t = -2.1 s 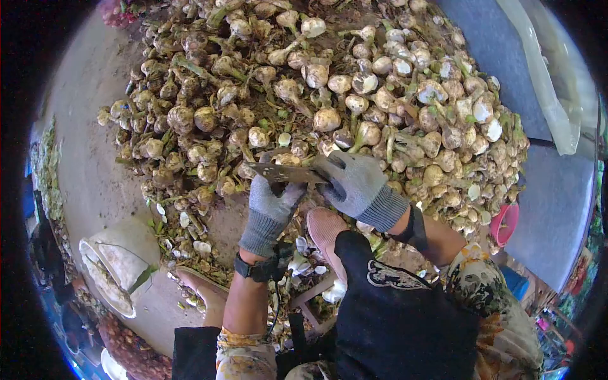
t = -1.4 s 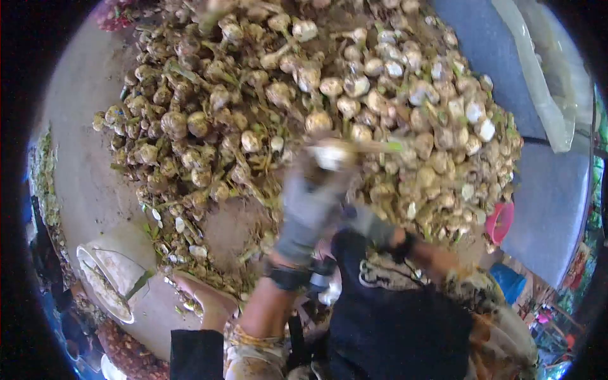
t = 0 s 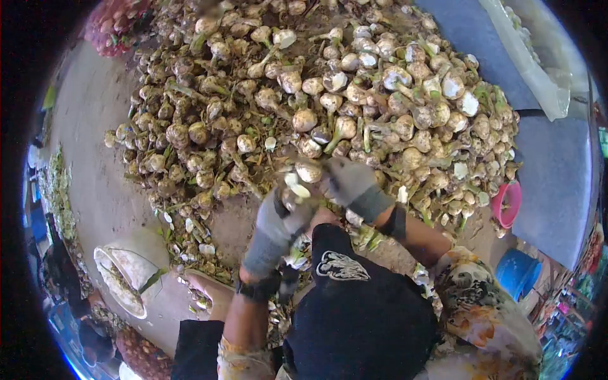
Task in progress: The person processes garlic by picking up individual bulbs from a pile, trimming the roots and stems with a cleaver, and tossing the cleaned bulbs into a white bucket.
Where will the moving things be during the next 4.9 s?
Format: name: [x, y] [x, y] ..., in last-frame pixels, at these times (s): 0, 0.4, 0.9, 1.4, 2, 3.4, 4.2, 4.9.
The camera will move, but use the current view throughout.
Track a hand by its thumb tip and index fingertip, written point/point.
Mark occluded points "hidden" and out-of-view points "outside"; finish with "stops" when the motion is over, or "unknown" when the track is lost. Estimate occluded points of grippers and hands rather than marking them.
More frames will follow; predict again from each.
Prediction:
steel cleaver: [296, 166] [350, 127] [348, 176] [411, 171] [460, 80] outside [254, 88] [199, 188]
gray sharpening stone: hidden hidden hidden hidden hidden [395, 359] [213, 284] [223, 270]
garlic bulb with long green stem: [295, 195] [275, 159] [327, 127] [433, 104] hidden hidden hidden hidden
left hand: [312, 202]/[306, 183] [297, 164]/[281, 144] [335, 134]/[314, 107] [425, 130]/[425, 94] [427, 159]/[413, 137] [433, 346]/[424, 274] [253, 314]/[253, 281] [228, 275]/[209, 265]
right hand: [324, 181]/[327, 161] [346, 163]/[349, 150] [357, 202]/[359, 187] [423, 194]/[416, 188] [508, 157]/[513, 144] outside/[477, 337] [286, 184]/[277, 158] [264, 244]/[259, 215]

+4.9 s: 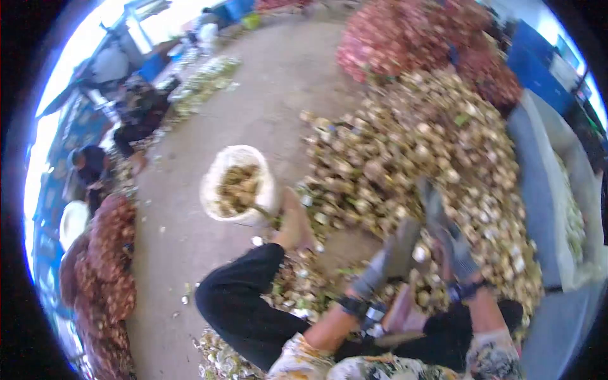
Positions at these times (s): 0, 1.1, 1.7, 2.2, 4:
steel cleaver: [430, 204] [418, 236] [418, 212] [411, 225] hidden
gray sharpening stone: [404, 243] [385, 244] [380, 254] [384, 257] hidden
left hand: [396, 249]/[407, 233] [401, 264]/[405, 235] [393, 277]/[391, 235] [396, 263]/[392, 234] [386, 279]/[395, 271]
right hand: [439, 244]/[436, 236] [425, 235]/[421, 230] [417, 230]/[415, 222] [415, 232]/[417, 221] [401, 292]/[387, 273]

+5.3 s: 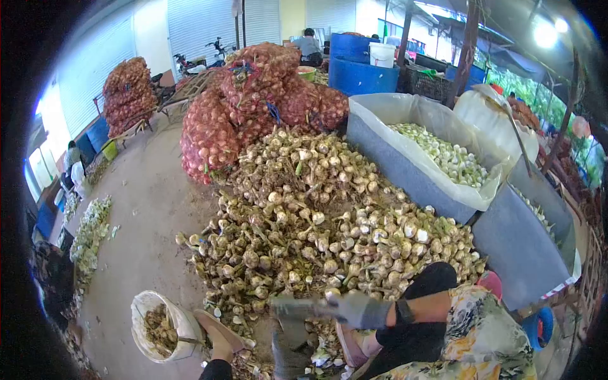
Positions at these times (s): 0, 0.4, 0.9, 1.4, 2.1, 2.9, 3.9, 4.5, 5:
steel cleaver: [299, 308] [298, 313] [288, 278] [300, 315] [277, 297] hidden [287, 276] [295, 321] [282, 326]
gray sharpening stone: [293, 328] [290, 320] [284, 317] [279, 316] [278, 326] [271, 328] [292, 317] [269, 320] [268, 327]
left hand: [273, 327]/[293, 321] [271, 325]/[296, 320] [268, 322]/[290, 317] [288, 326]/[290, 313] [263, 329]/[282, 322] [258, 335]/[280, 322] [281, 326]/[298, 314] [260, 328]/[276, 315] [266, 333]/[279, 323]
right hand: [342, 317]/[318, 310] [325, 315]/[322, 315] [323, 306]/[320, 309] [304, 322]/[294, 308] [295, 316]/[287, 300] [325, 322]/[308, 308] [315, 299]/[309, 279] [322, 332]/[316, 322] [317, 330]/[295, 312]

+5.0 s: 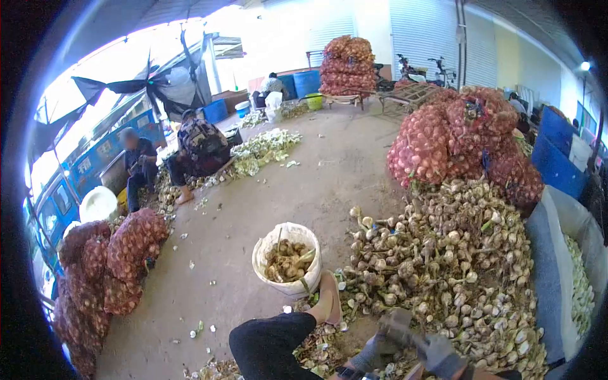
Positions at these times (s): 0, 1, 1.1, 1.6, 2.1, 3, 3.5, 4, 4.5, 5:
steel cleaver: [401, 334] [546, 301] [571, 331] hidden hidden [499, 316] [412, 318] [420, 315] [428, 313] [434, 310]
gray sharpening stone: [392, 328] [496, 350] [513, 365] hidden hidden hidden hidden hidden hidden hidden
dirty garlic bulb: hidden hidden hidden hidden hidden hidden [414, 313] [414, 322] [479, 315] hidden
left hand: [388, 331]/[401, 331] [487, 345]/[493, 345] [482, 361]/[492, 350] [420, 322]/[421, 321] [391, 323]/[390, 327] [413, 319]/[410, 306] [423, 322]/[412, 309] [423, 323]/[413, 317] [462, 313]/[454, 294] [420, 308]/[421, 297]
right hand: [419, 356]/[420, 332] [524, 342]/[525, 331] [547, 359]/[548, 353] unknown

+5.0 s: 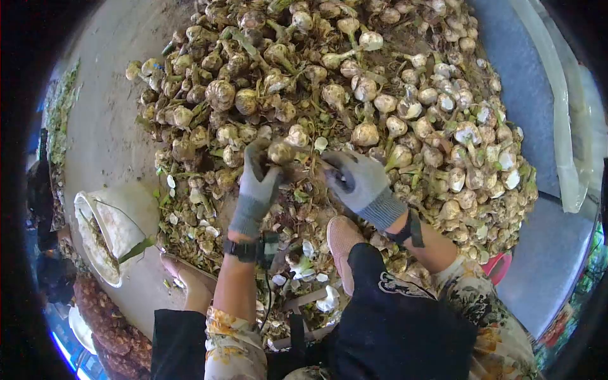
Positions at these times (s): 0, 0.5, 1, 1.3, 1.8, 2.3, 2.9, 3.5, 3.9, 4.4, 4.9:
steel cleaver: [309, 157] [284, 199] [345, 153] [336, 167] [315, 145] [283, 199] [337, 171] [383, 148] [300, 187] [351, 142] [360, 168]
small brownish garlic bulb: [280, 152] [287, 183] [279, 180] [416, 179] hidden hidden hidden hidden hidden hidden hidden
pale garlic bulb with stem: [297, 136] [297, 136] [297, 136] [297, 136] [288, 153] [289, 180] [315, 174] hidden hidden hidden hidden
round garlic bulb: [285, 111] [285, 111] [285, 111] [285, 111] [285, 111] [285, 111] [285, 111] [319, 113] [309, 163] [323, 162] hidden
small dirty garlic bulb: hidden hidden hidden hidden hidden hidden hidden hidden [296, 110] [296, 110] [275, 87]
left hand: [276, 166]/[266, 141] [301, 203]/[283, 176] [292, 191]/[274, 167] [385, 184]/[360, 136] [301, 161]/[283, 135] [311, 207]/[291, 174] [342, 192]/[317, 149] [330, 125]/[314, 98] [325, 186]/[295, 147] [352, 177]/[325, 141] [286, 120]/[290, 102]
right hand: [333, 179]/[333, 159] [331, 204]/[320, 183] [346, 194]/[350, 184] [351, 202]/[351, 196] [342, 176]/[346, 156] [329, 208]/[320, 181] [340, 200]/[342, 188] [388, 188]/[392, 173] [356, 187]/[351, 166] [367, 187]/[366, 177] [365, 199]/[369, 187]

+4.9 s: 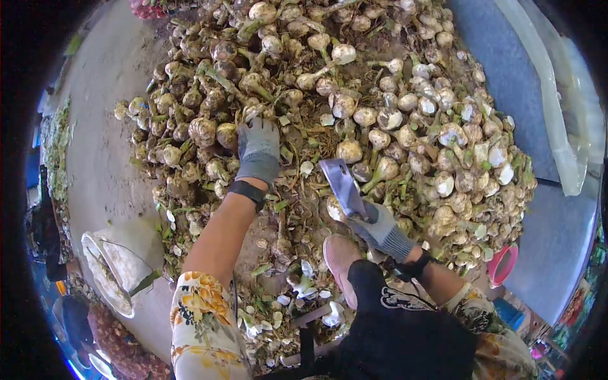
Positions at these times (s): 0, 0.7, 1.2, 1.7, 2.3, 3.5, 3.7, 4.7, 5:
steel cleaver: [343, 188] [274, 221] [319, 173] [352, 185] [251, 264] [327, 192] [305, 201] [303, 187] [341, 181]
small dirty garlic bulb: [255, 116] [269, 210] [253, 213] hidden hidden hidden hidden hidden hidden
brownish garlic bulb with stem: hidden [215, 220] [215, 220] [215, 220] [215, 220] [217, 214] [219, 210] [246, 234] hidden
left hand: [268, 149]/[270, 131] [273, 236]/[261, 208] [271, 226]/[251, 198] [276, 257]/[287, 234] [276, 267]/[248, 225] [227, 210]/[207, 213] [231, 212]/[213, 203] [277, 235]/[253, 211] [279, 200]/[241, 174]
right hand: [351, 219]/[355, 206] [309, 227]/[301, 204] [328, 219]/[332, 194] [351, 221]/[352, 211] [299, 260]/[284, 239] [334, 223]/[334, 216] [318, 228]/[317, 218] [316, 227]/[321, 203] [339, 216]/[339, 210]

